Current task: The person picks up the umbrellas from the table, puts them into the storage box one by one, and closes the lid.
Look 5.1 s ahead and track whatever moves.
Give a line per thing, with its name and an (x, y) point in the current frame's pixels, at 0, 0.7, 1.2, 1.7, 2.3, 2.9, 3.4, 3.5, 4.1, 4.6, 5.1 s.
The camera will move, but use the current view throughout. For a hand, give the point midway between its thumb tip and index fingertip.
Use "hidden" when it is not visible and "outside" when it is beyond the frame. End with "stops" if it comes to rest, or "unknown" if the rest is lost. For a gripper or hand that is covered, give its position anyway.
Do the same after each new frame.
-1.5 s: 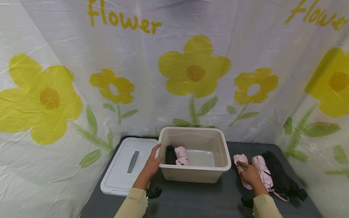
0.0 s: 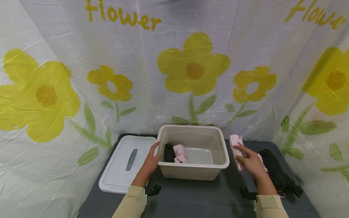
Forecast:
slim pink folded umbrella: (238, 152) (233, 145) (225, 142) (219, 138) (212, 137) (206, 139) (202, 142) (202, 142) (200, 143) (198, 145) (197, 147)
right hand: (232, 150) (227, 143) (219, 141) (214, 139) (207, 139) (200, 141) (197, 144) (196, 144) (194, 144) (193, 146) (191, 147)

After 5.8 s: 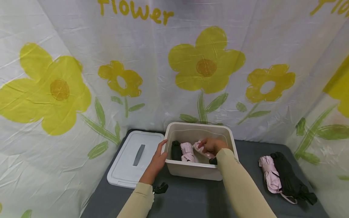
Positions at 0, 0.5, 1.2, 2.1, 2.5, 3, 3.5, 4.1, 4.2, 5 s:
right hand: (197, 150) (198, 142) (202, 142) (220, 145) (229, 147) (239, 151) (246, 154) (251, 156) (251, 156) (263, 161)

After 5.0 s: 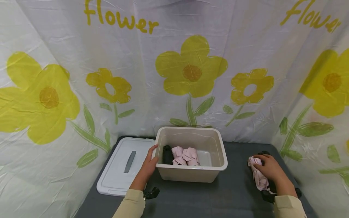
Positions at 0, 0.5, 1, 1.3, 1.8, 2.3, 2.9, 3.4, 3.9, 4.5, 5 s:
black folded umbrella: (280, 173) (280, 173) (280, 173) (280, 173) (280, 173) (279, 173) (272, 166) (264, 158) (254, 150) (241, 144) (230, 141)
right hand: (250, 160) (256, 161) (258, 163) (260, 165) (262, 168) (263, 167) (257, 161) (251, 154) (243, 147) (232, 141) (223, 139)

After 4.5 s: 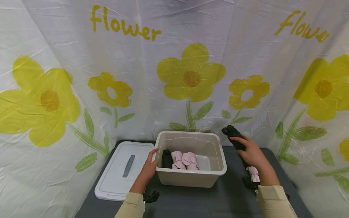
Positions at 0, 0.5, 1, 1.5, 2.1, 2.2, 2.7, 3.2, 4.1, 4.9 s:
black folded umbrella: (240, 144) (231, 141) (221, 138) (214, 137) (206, 138) (204, 139) (201, 143) (200, 146) (198, 150) (199, 154)
right hand: (230, 144) (222, 142) (214, 139) (206, 138) (197, 138) (197, 139) (193, 143) (191, 145) (189, 148) (191, 150)

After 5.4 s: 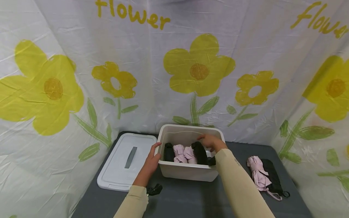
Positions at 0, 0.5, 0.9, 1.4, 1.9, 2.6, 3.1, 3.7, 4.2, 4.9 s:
right hand: (197, 141) (198, 140) (198, 140) (200, 139) (205, 143) (214, 145) (222, 148) (230, 153) (236, 157) (241, 161)

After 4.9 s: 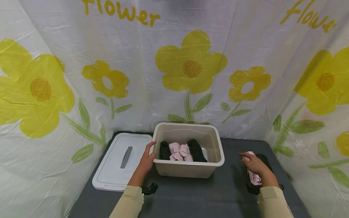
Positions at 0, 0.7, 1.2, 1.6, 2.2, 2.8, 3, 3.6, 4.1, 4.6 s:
pink folded umbrella with wrist strap: (254, 171) (254, 171) (254, 171) (252, 167) (252, 167) (248, 166) (245, 162) (237, 153) (227, 143) (216, 137)
right hand: (236, 157) (238, 160) (239, 160) (245, 162) (244, 164) (240, 163) (238, 160) (231, 150) (224, 141) (214, 136)

